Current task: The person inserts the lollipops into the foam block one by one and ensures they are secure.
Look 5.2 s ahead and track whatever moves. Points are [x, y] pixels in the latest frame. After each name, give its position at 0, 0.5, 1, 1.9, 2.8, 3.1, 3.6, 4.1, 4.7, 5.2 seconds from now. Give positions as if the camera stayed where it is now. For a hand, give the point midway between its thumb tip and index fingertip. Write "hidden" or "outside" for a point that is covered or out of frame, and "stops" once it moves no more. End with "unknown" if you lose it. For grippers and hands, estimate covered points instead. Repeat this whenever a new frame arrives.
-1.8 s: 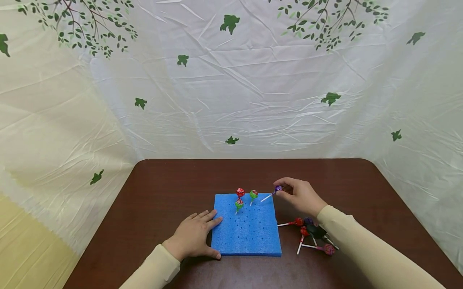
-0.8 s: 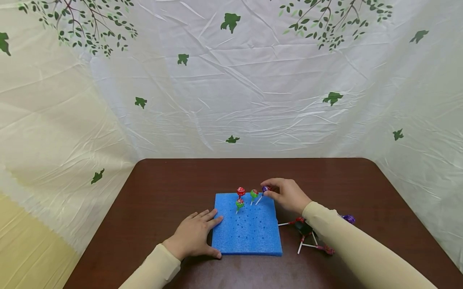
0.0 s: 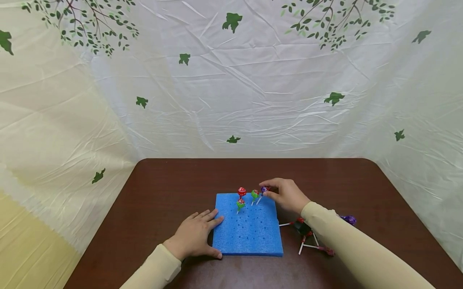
red lollipop: [300, 221] [300, 221] [300, 221] [300, 221] [300, 221] [300, 221] [300, 221] [300, 217] [298, 202] [297, 199]
right hand: [269, 188] [267, 188] [267, 188] [266, 189] [276, 190] [292, 197] [299, 212] [301, 215] [299, 203] [299, 200]

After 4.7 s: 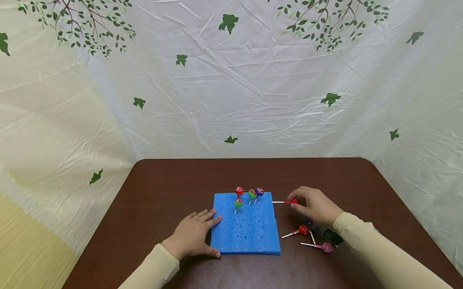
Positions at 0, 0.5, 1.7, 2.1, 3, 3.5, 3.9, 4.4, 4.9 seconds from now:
red lollipop: [294, 202] [294, 199] [291, 190] [281, 191] [263, 194] [261, 195] [260, 197] [259, 198] [257, 201]
right hand: [296, 203] [296, 200] [294, 191] [285, 191] [268, 194] [266, 195] [265, 198] [264, 198] [261, 201]

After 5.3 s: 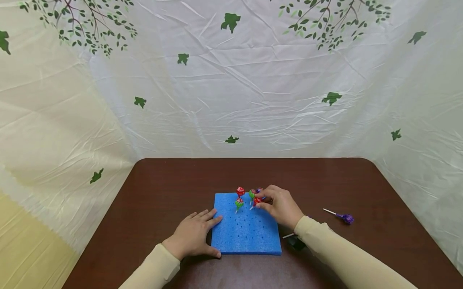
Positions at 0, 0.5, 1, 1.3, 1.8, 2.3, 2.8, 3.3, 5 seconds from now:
right hand: [263, 201] [262, 199] [262, 199] [260, 199] [259, 199] [259, 199] [260, 201] [266, 200] [308, 218]

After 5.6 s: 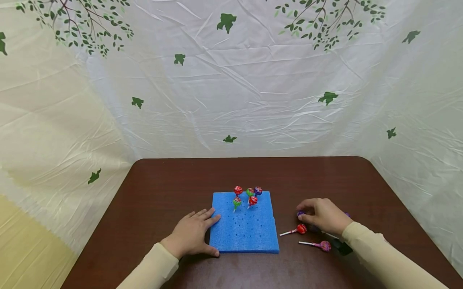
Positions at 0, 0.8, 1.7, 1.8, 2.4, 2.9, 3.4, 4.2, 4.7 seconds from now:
purple lollipop: [301, 214] [277, 200] [243, 208] [243, 208] [241, 207] [241, 206] [240, 208] [240, 214] [239, 214]
right hand: [303, 213] [281, 200] [247, 207] [247, 207] [245, 207] [245, 206] [244, 207] [244, 215] [245, 214]

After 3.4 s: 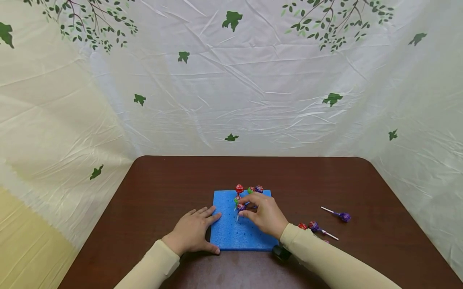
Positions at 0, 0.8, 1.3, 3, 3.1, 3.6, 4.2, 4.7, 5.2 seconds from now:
red lollipop: [302, 226] [302, 226] [302, 226] [302, 226] [302, 226] [302, 226] [302, 226] [302, 229] [296, 215]
right hand: [246, 207] [245, 214] [246, 214] [252, 212] [253, 212] [294, 206] [305, 221] [305, 228] [299, 216]

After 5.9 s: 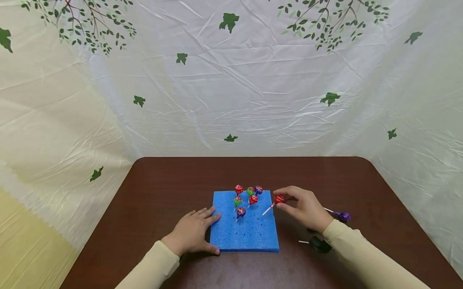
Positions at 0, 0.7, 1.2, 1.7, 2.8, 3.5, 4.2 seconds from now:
red lollipop: [279, 199] [266, 203] [259, 205] [258, 207] [257, 210] stops
right hand: [283, 200] [270, 203] [264, 205] [263, 208] [261, 211] stops

